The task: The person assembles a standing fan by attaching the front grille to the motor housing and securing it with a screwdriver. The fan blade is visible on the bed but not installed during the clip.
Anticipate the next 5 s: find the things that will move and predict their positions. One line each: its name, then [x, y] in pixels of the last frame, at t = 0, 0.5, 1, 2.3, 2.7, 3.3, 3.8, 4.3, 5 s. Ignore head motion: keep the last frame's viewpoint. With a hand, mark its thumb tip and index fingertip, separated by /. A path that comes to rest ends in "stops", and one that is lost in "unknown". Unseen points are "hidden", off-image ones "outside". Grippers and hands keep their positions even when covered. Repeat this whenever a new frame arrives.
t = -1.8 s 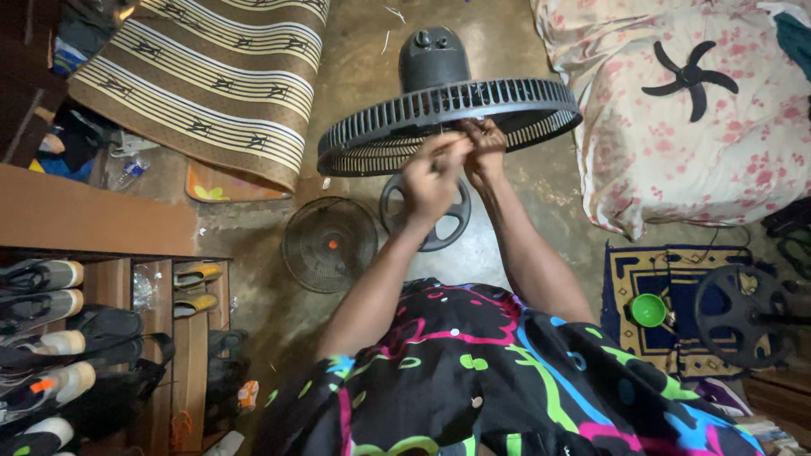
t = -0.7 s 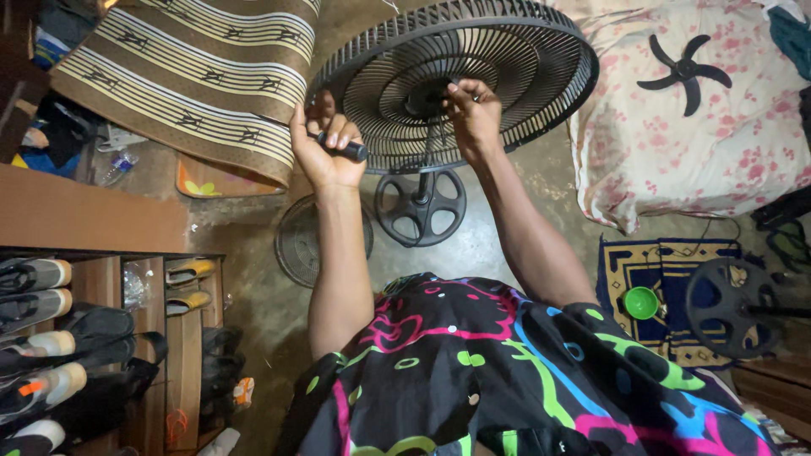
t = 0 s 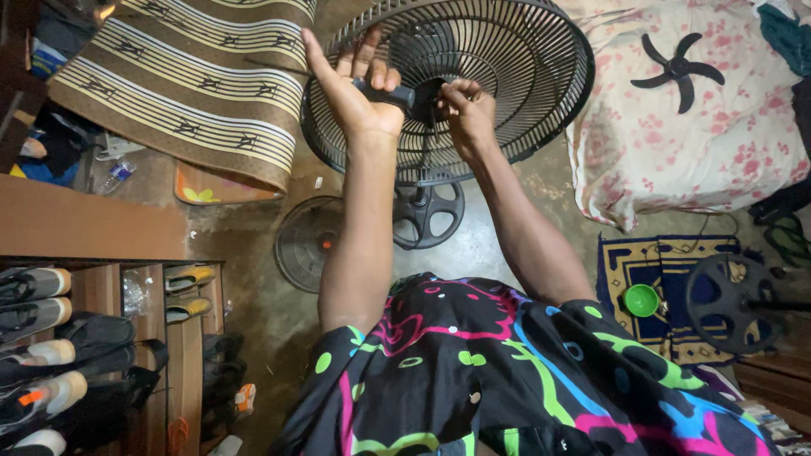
black standing fan with rear grille: [441, 89] [438, 89] [440, 93] [447, 90] [443, 88] [429, 90] [419, 90] [436, 87] [439, 90]
long screwdriver with black and blue handle: [355, 86] [363, 58] [374, 51] [423, 63] [416, 68] [404, 84] [389, 91] [384, 83] [389, 80]
left hand: [305, 36]/[362, 41] [351, 12]/[373, 12] outside/[382, 3] [426, 2]/[444, 13] [418, 17]/[439, 21] [410, 38]/[429, 45] [400, 49]/[417, 50] [392, 40]/[411, 41] [396, 37]/[414, 38]
right hand: [444, 88]/[453, 87] [444, 101]/[447, 98] [436, 111]/[439, 107] [434, 103]/[435, 96] [432, 99]/[435, 89] [437, 95]/[435, 96] [426, 92]/[442, 93] [428, 88]/[450, 90] [429, 89]/[445, 94]

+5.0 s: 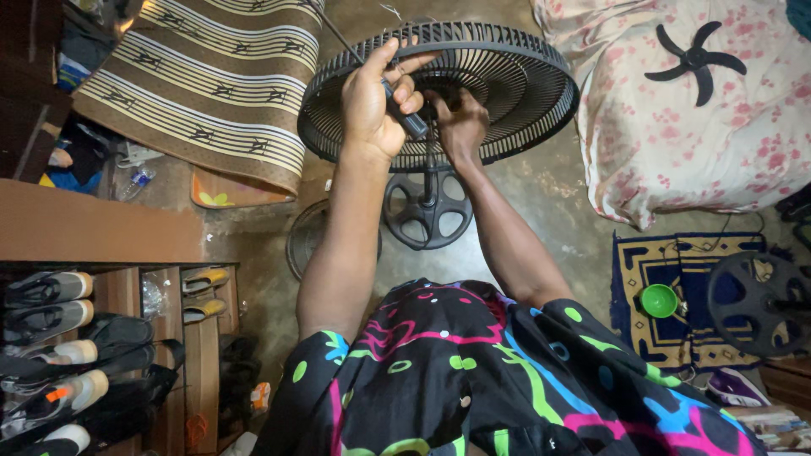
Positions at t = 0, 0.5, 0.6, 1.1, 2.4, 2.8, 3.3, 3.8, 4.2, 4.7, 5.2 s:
long screwdriver with black and blue handle: [384, 86] [380, 86] [380, 83] [382, 81] [411, 168] [414, 162] [413, 162] [410, 159] [412, 158] stops
left hand: [389, 43]/[409, 43] [384, 40]/[405, 39] [382, 38]/[404, 37] [382, 32]/[405, 34] [412, 193]/[410, 159] [415, 185]/[412, 151] [413, 185]/[409, 151] [410, 186]/[406, 151] [413, 183]/[409, 149] [418, 183]/[410, 151] [420, 184]/[412, 151]

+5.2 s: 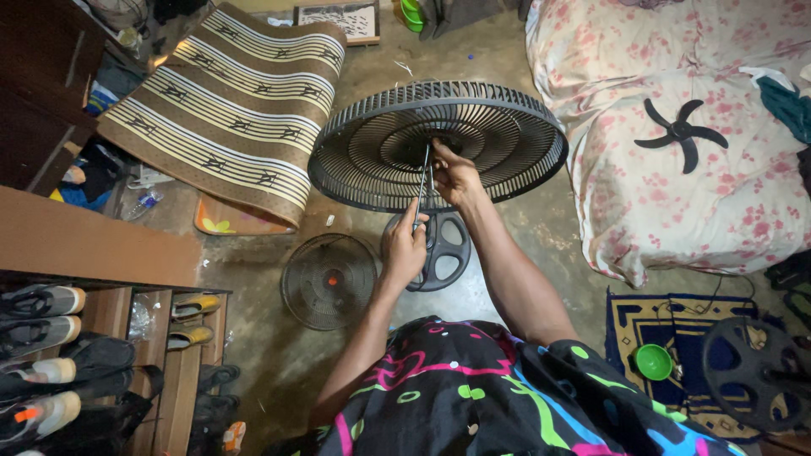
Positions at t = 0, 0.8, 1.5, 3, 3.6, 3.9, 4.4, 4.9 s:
black standing fan with rear grille: [437, 144] [428, 144] [420, 141] stops
left hand: [420, 228]/[416, 197] [425, 226]/[415, 200] [429, 214]/[428, 193] [429, 212]/[427, 210] [417, 212]/[408, 189] [410, 205]/[414, 195] [421, 209]/[421, 199] [415, 211]/[422, 193]
right hand: [437, 141]/[438, 153] [426, 159]/[428, 166] [418, 158]/[420, 170] [423, 155]/[424, 169] stops

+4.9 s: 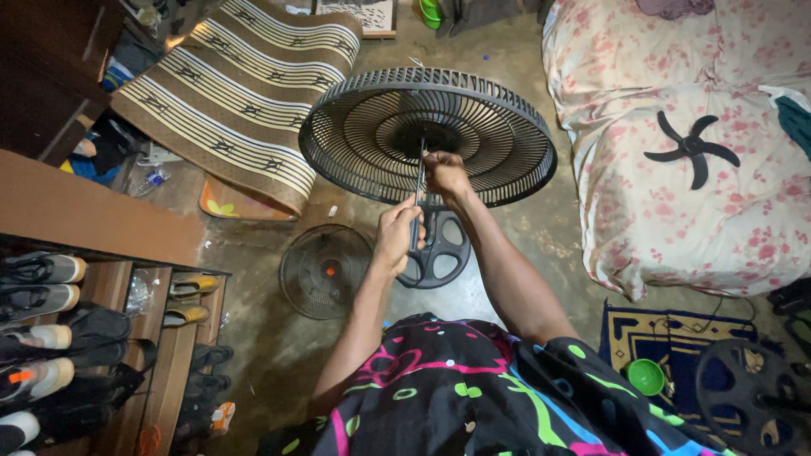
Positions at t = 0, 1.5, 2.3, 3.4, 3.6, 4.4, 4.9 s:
long screwdriver with black and blue handle: [417, 201] [419, 196] [417, 197] [417, 189] [418, 184] [421, 193] [422, 192]
right hand: [426, 151]/[428, 168] [444, 136]/[454, 144] [446, 146]/[450, 138] [451, 142]/[456, 138] [453, 140]/[458, 138] stops

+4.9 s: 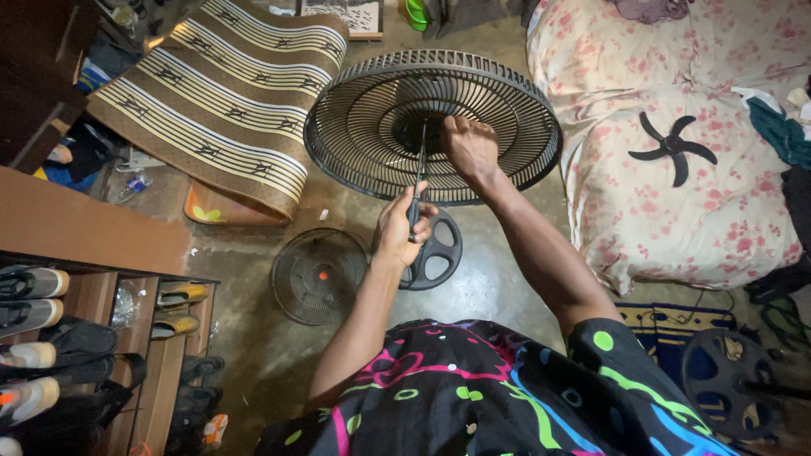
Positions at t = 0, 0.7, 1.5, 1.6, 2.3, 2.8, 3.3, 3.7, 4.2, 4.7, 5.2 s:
black standing fan with rear grille: [432, 128] [434, 128] [434, 126] [434, 126] [434, 125] [434, 125] [436, 128] [435, 125] [432, 125] [424, 130] [445, 152]
long screwdriver with black and blue handle: [417, 187] [415, 189] [417, 187] [419, 188] [418, 184] [420, 186] [423, 188] [422, 189] [426, 187] [410, 199] [385, 255]
left hand: [414, 191]/[424, 187] [412, 192]/[414, 195] [420, 193]/[416, 191] [414, 192]/[420, 191] [409, 187]/[416, 186] [412, 190]/[421, 190] [422, 196]/[419, 190] [420, 191]/[417, 187] [426, 194]/[427, 193] [398, 204]/[409, 200] [386, 269]/[386, 254]
right hand: [451, 131]/[453, 129] [451, 133]/[456, 131] [451, 130]/[457, 129] [451, 129]/[458, 130] [451, 129]/[458, 130] [449, 131]/[458, 130] [452, 130]/[460, 132] [452, 135]/[457, 144] [433, 145]/[425, 151] [428, 151]/[422, 159] [455, 189]/[443, 193]

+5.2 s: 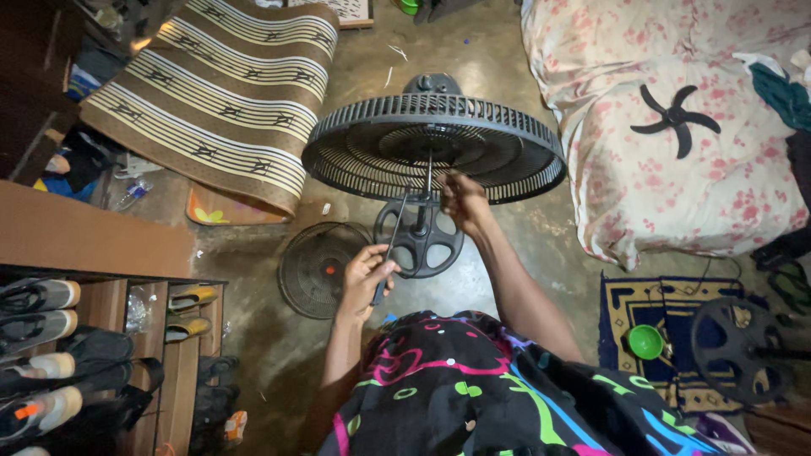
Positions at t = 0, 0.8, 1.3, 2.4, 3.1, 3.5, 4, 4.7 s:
long screwdriver with black and blue handle: [389, 251] [430, 238] [423, 254] [416, 259] [415, 262] [415, 259] [413, 255] [418, 249]
left hand: [392, 265]/[390, 249] [430, 254]/[427, 238] [415, 278]/[412, 253] [393, 295]/[400, 269] [394, 293]/[400, 267] [396, 292]/[399, 266] [395, 285]/[397, 262] [406, 274]/[404, 252]
right hand: [453, 176]/[442, 181] [481, 201]/[457, 193] [498, 200]/[480, 212] [491, 209]/[477, 204] [492, 213]/[477, 204] [487, 207]/[476, 197] [484, 199]/[472, 190] [488, 195]/[475, 186]

